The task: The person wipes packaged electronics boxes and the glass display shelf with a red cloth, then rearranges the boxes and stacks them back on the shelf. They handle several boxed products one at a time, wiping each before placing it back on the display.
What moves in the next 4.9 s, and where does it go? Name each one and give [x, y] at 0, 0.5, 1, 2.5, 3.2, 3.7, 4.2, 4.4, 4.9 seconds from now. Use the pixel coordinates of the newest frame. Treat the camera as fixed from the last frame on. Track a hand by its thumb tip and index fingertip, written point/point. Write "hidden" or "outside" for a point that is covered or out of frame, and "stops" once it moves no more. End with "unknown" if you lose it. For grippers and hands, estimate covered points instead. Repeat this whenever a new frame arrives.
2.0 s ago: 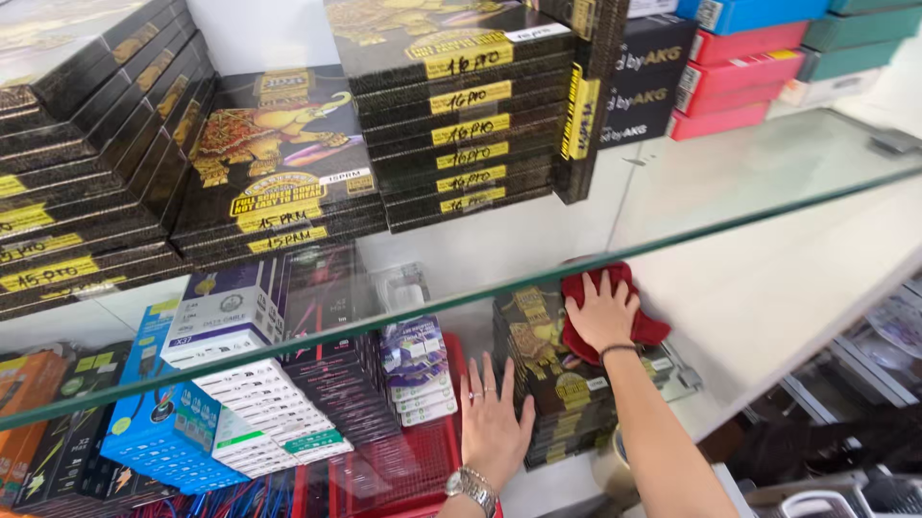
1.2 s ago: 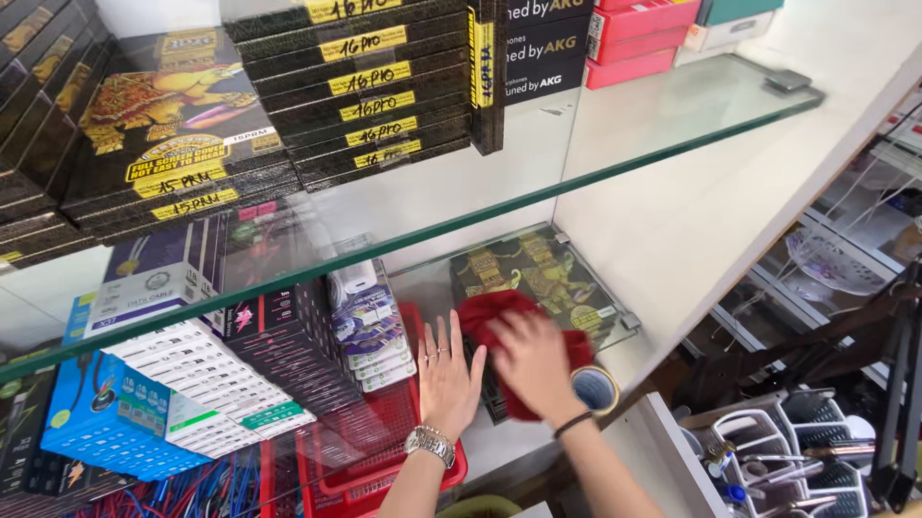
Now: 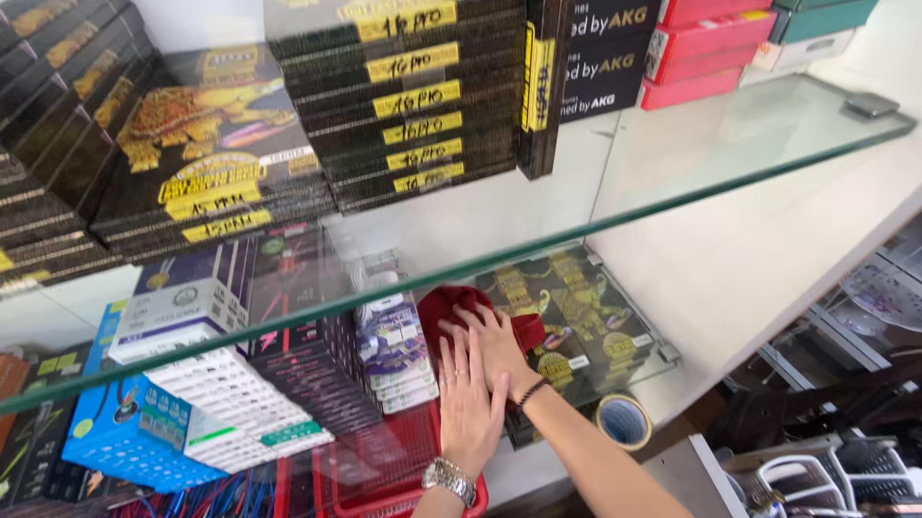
red cloth: [468, 319] [559, 361] [621, 336] [523, 378] outside outside outside outside outside
left hand: [505, 373]/[468, 329] [489, 366]/[458, 331] [476, 362]/[450, 333] [380, 486]/[380, 444] outside outside outside outside outside
right hand: [463, 343]/[454, 313] [552, 376]/[545, 343] [580, 331]/[599, 298] [496, 388]/[508, 355] outside outside outside outside outside

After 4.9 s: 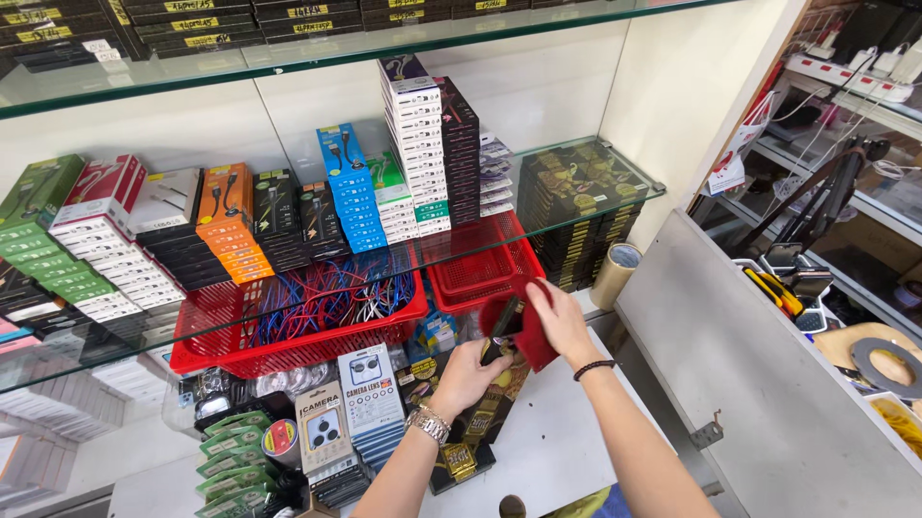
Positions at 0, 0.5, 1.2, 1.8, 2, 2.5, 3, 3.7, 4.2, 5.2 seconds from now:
red cloth: [529, 328] [511, 360] [510, 322] [542, 364] [533, 428] [532, 408] stops
black and gold screen protector box: [497, 367] [463, 325] [485, 350] [448, 325] [486, 312] [602, 188] [607, 161] stops
black and gold screen protector box: [444, 424] [444, 424] [444, 424] [444, 424] [444, 424] [444, 424] [444, 424] [444, 424] [439, 412] [475, 371]
left hand: [509, 361]/[505, 352] [446, 305]/[456, 302] [471, 321]/[474, 315] [413, 311]/[418, 302] [458, 288]/[459, 282] [583, 203]/[559, 194] [584, 234]/[576, 219] [501, 266]/[501, 262] [437, 382]/[421, 372] [451, 355]/[456, 347]
right hand: [528, 287]/[528, 282] [509, 324]/[524, 309] [503, 310]/[509, 290] [541, 349]/[554, 340] [546, 360]/[550, 354] [621, 213]/[628, 208] [625, 173]/[632, 176] [557, 263]/[554, 253] [441, 426]/[457, 390] [522, 398]/[526, 374]

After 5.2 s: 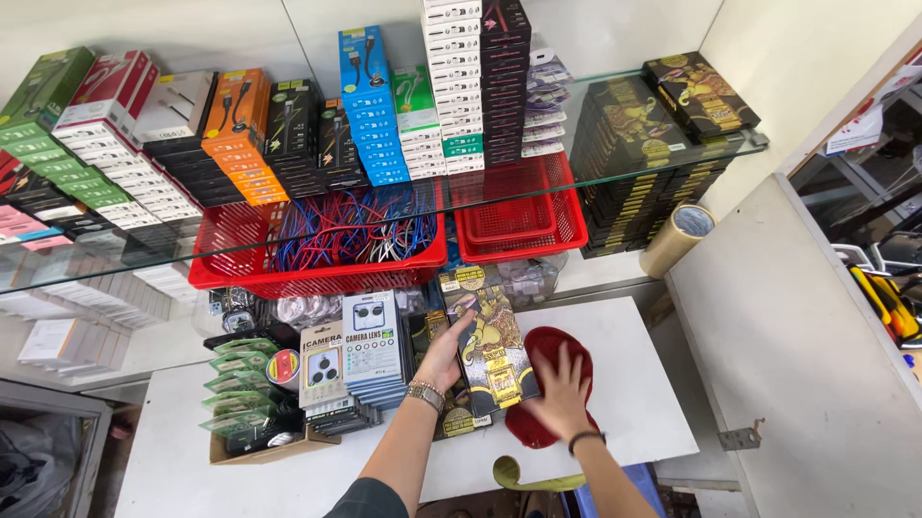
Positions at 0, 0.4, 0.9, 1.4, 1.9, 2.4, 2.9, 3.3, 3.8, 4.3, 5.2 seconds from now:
red cloth: [552, 381] [529, 340] [555, 286] [573, 296] [534, 283] [559, 287] [546, 375] stops
black and gold screen protector box: [488, 338] [498, 320] [520, 360] [530, 349] [494, 274] [521, 300] [505, 242] [693, 145] [716, 102] [708, 84] [708, 84]
black and gold screen protector box: [449, 388] [449, 388] [449, 388] [449, 388] [449, 388] [449, 388] [449, 388] [449, 388] [449, 388] [449, 388] [477, 361]
left hand: [471, 311]/[479, 302] [467, 288]/[499, 281] [536, 341]/[538, 323] [537, 307]/[539, 301] [473, 266]/[504, 254] [497, 259]/[504, 260] [462, 223]/[474, 214] [647, 172]/[636, 158] [677, 185]/[672, 175] [576, 200]/[585, 198] [465, 337]/[418, 320]
right hand: [544, 364]/[553, 340] [499, 373]/[515, 325] [555, 281]/[561, 263] [572, 273]/[577, 253] [506, 332]/[515, 290] [546, 287]/[557, 261] [566, 327]/[561, 313] [697, 183]/[701, 177] [740, 128]/[745, 135] [660, 165]/[654, 159] [498, 355]/[499, 348]

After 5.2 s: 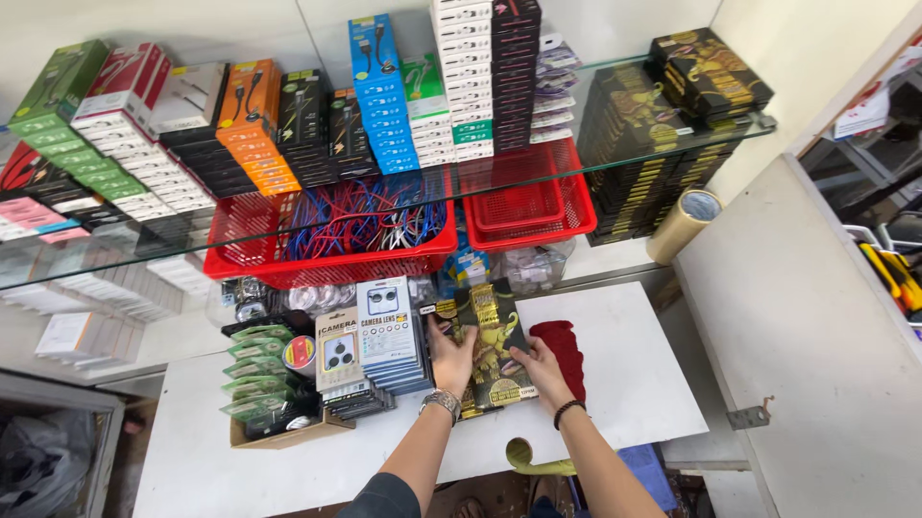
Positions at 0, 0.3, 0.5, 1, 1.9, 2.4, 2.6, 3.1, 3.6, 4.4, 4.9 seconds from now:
red cloth: [560, 357] [557, 349] [577, 351] [614, 272] [598, 325] [550, 352] stops
black and gold screen protector box: [488, 345] [498, 313] [493, 300] [533, 325] [492, 246] [498, 261] [539, 248] [724, 101] [714, 82] [716, 63] [716, 63]
black and gold screen protector box: hidden [477, 358] [477, 358] [477, 358] [477, 358] [477, 358] [477, 358] hidden hidden [462, 347] [483, 331]
left hand: [475, 323]/[428, 308] [487, 300]/[497, 296] [467, 279]/[488, 280] [541, 303]/[530, 312] [471, 231]/[488, 232] [473, 249]/[485, 246] [530, 235]/[529, 230] [690, 153]/[675, 145] [636, 178]/[639, 182] [472, 312]/[449, 297] [473, 322]/[428, 312]
right hand: [508, 341]/[508, 335] [539, 376]/[544, 345] [565, 346]/[583, 315] [606, 245]/[618, 222] [591, 288]/[593, 276] [549, 339]/[552, 313] [602, 302]/[567, 297] [731, 128]/[736, 125] [741, 115]/[741, 111] [469, 349]/[482, 333] [496, 334]/[505, 327]

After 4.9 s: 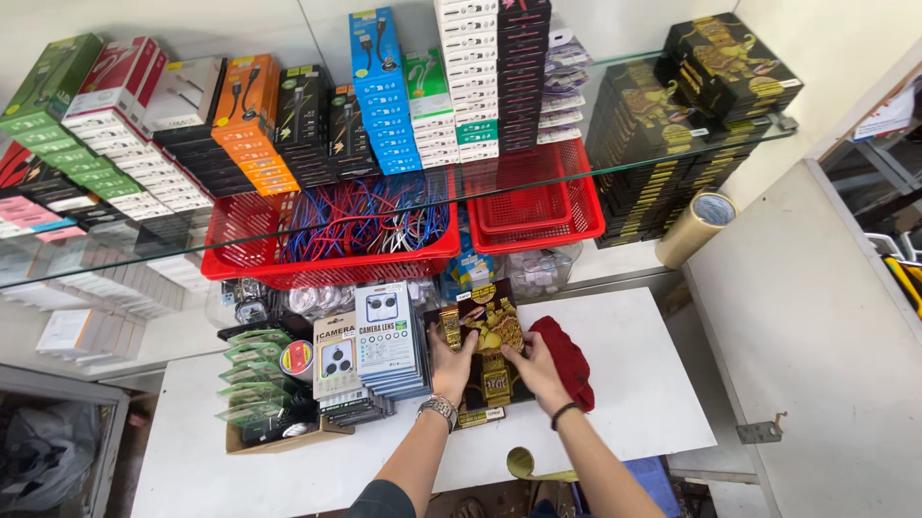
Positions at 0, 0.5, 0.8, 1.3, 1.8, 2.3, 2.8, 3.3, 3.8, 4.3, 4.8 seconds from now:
red cloth: [563, 363] [574, 334] [536, 277] [595, 269] [568, 361] [619, 306] [576, 355] [573, 365] stops
black and gold screen protector box: [486, 342] [492, 316] [535, 351] [548, 337] [554, 267] [527, 263] [532, 280] [707, 155] [767, 65] [743, 50] [743, 50]
left hand: [476, 329]/[430, 317] [461, 291]/[488, 296] [493, 290]/[503, 289] [547, 317]/[532, 324] [532, 243]/[503, 233] [501, 251]/[493, 246] [498, 257]/[497, 243] [644, 153]/[641, 150] [702, 149]/[697, 144] [648, 165]/[655, 163] [503, 261]/[504, 259]
right hand: [500, 341]/[509, 334] [566, 342]/[582, 304] [521, 305]/[529, 274] [579, 273]/[588, 248] [598, 267]/[557, 262] [615, 287]/[631, 257] [594, 325]/[600, 300] [710, 216]/[707, 199] [768, 103]/[764, 106] [712, 121]/[733, 110] [525, 279]/[514, 281]

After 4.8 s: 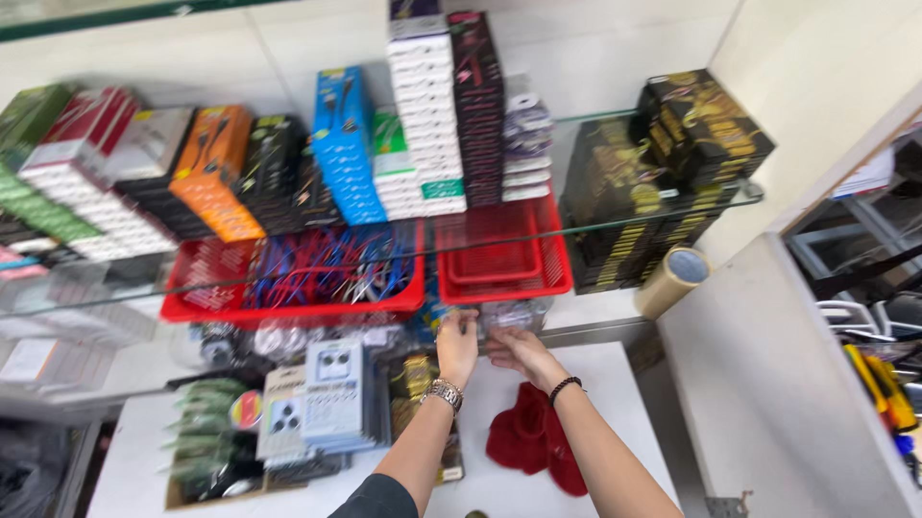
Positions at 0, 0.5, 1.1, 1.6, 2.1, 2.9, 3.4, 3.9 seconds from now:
red cloth: [530, 439] [530, 439] [542, 426] [506, 332] [494, 328] [503, 345] [542, 374] [544, 408]
black and gold screen protector box: [425, 410] [429, 403] [455, 373] [491, 413] [483, 416] [468, 329] [452, 302] [601, 242]
left hand: [472, 311]/[474, 308] [444, 378]/[433, 358] [442, 341]/[463, 339] [458, 329]/[497, 326] [505, 357]/[502, 339] [432, 304]/[465, 302] [411, 281]/[428, 285] [565, 205]/[575, 208]
right hand: [495, 329]/[486, 329] [439, 418]/[466, 394] [531, 434]/[544, 402] [490, 349]/[491, 310] [505, 320]/[499, 295] [491, 356]/[494, 318] [549, 366]/[553, 347] [662, 298]/[643, 276]

